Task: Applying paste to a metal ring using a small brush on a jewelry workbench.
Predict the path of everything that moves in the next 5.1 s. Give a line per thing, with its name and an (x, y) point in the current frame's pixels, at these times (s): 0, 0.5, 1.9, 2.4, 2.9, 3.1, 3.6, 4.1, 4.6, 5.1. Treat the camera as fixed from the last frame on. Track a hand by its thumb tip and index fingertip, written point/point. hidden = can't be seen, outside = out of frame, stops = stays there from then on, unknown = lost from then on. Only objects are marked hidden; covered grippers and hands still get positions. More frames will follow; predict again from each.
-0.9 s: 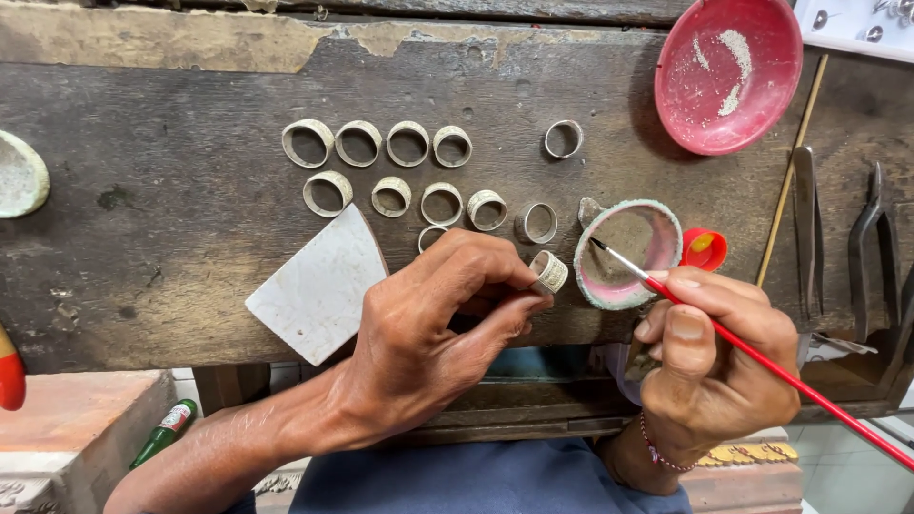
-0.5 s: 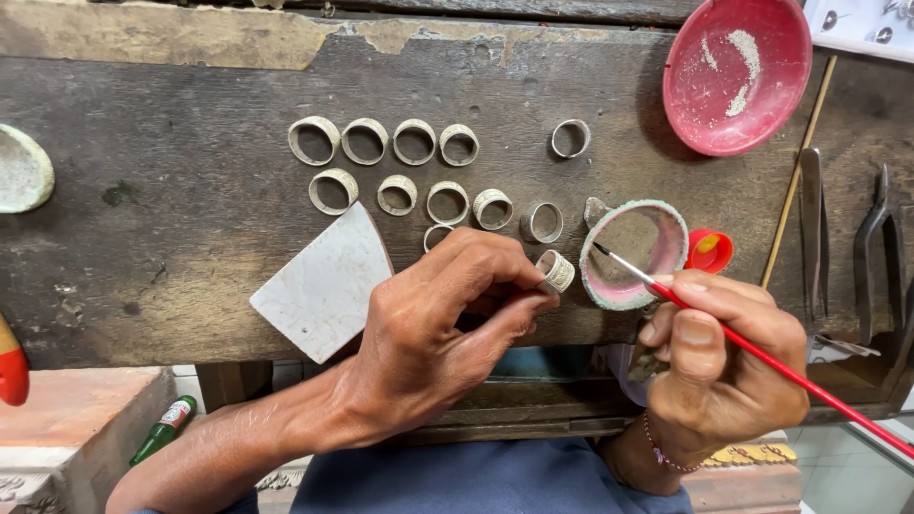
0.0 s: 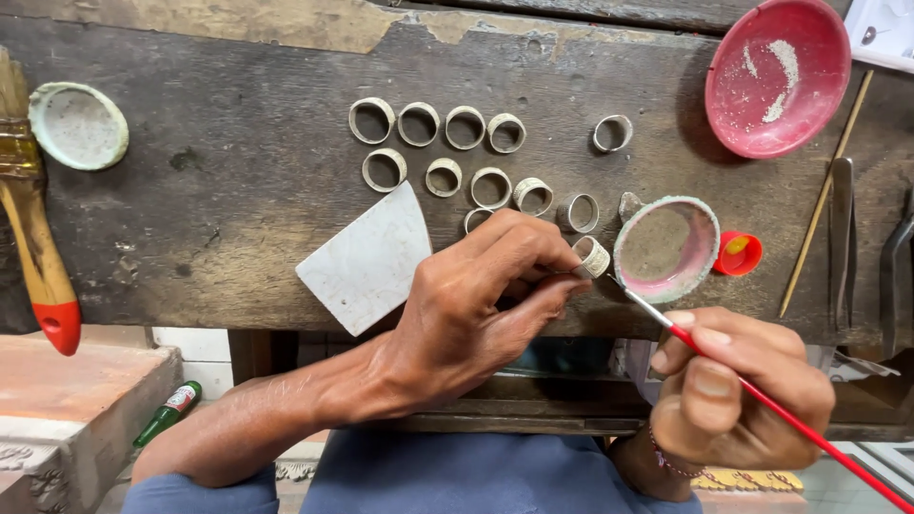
thin red-handled paintbrush: (758, 395) (749, 391) (749, 388) (745, 383) (787, 377) (793, 351) (784, 336) (793, 351) (784, 337) (784, 336)
right hand: (717, 350)/(719, 346) (703, 344)/(702, 341) (704, 347)/(707, 342) (701, 343)/(701, 340) (749, 339)/(740, 332) (745, 312)/(741, 306) (736, 292)/(726, 282) (750, 317)/(740, 308) (733, 295)/(728, 284) (737, 298)/(728, 287)

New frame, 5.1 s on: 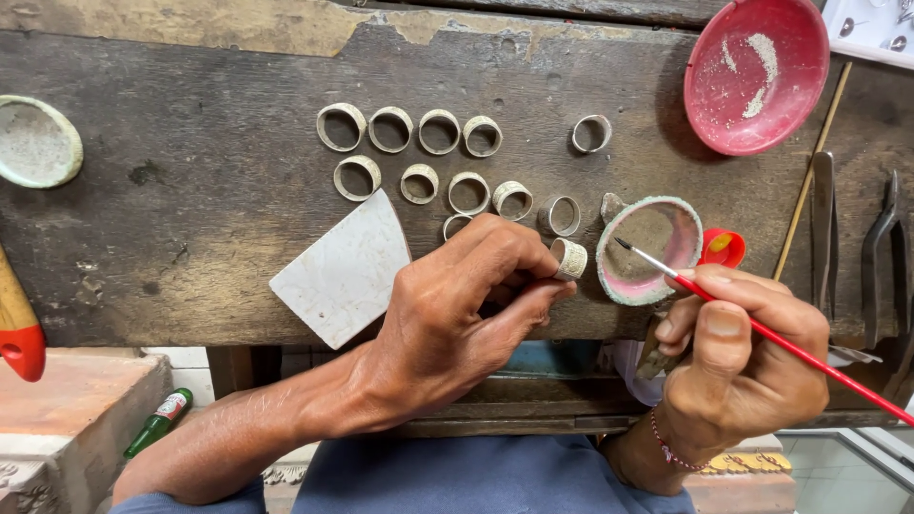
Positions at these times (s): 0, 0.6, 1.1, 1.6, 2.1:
thin red-handled paintbrush: (773, 336) (774, 348) (743, 380) stops
right hand: (725, 298)/(715, 286) (729, 315)/(719, 303) (697, 345)/(697, 330) stops

